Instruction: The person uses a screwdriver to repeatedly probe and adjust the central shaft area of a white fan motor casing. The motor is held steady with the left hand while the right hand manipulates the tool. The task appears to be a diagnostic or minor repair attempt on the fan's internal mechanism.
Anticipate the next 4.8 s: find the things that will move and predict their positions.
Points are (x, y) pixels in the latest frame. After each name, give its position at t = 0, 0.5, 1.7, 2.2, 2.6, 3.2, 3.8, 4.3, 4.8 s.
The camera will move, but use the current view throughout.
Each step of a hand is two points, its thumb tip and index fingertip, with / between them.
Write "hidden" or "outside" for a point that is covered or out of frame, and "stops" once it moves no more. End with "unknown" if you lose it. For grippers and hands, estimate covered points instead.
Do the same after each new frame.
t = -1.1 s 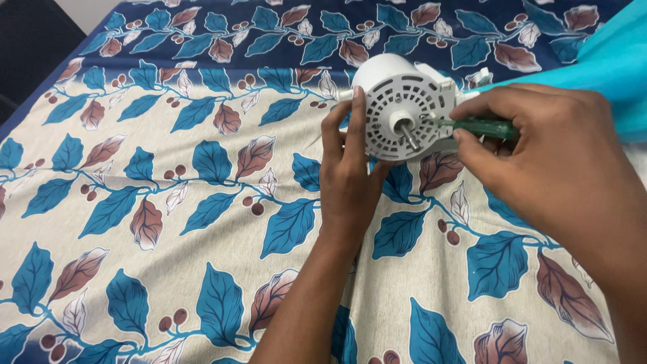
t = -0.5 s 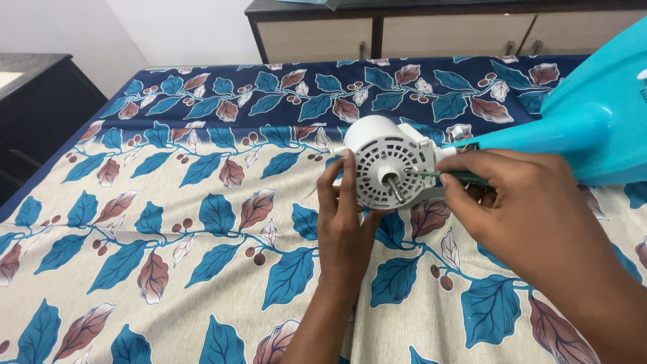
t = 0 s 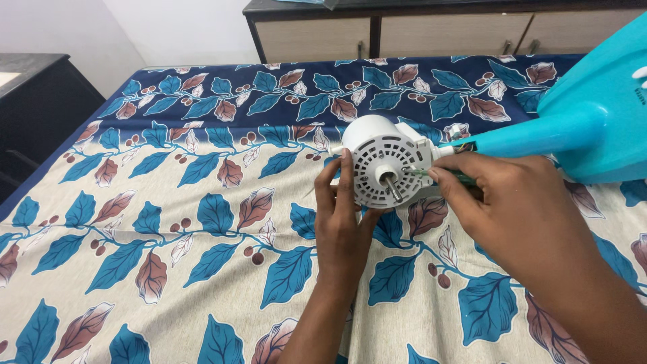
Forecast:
green-handled screwdriver: (449, 176) (432, 174) (425, 181) (424, 183) (427, 184) (429, 182) (425, 182) stops
right hand: (441, 183)/(446, 168) (436, 189)/(434, 169) (434, 203)/(427, 181) (426, 196)/(433, 191) (425, 199)/(435, 183) (426, 194)/(436, 188) (421, 194)/(430, 182) (427, 201)/(429, 178) (426, 195)/(435, 188)

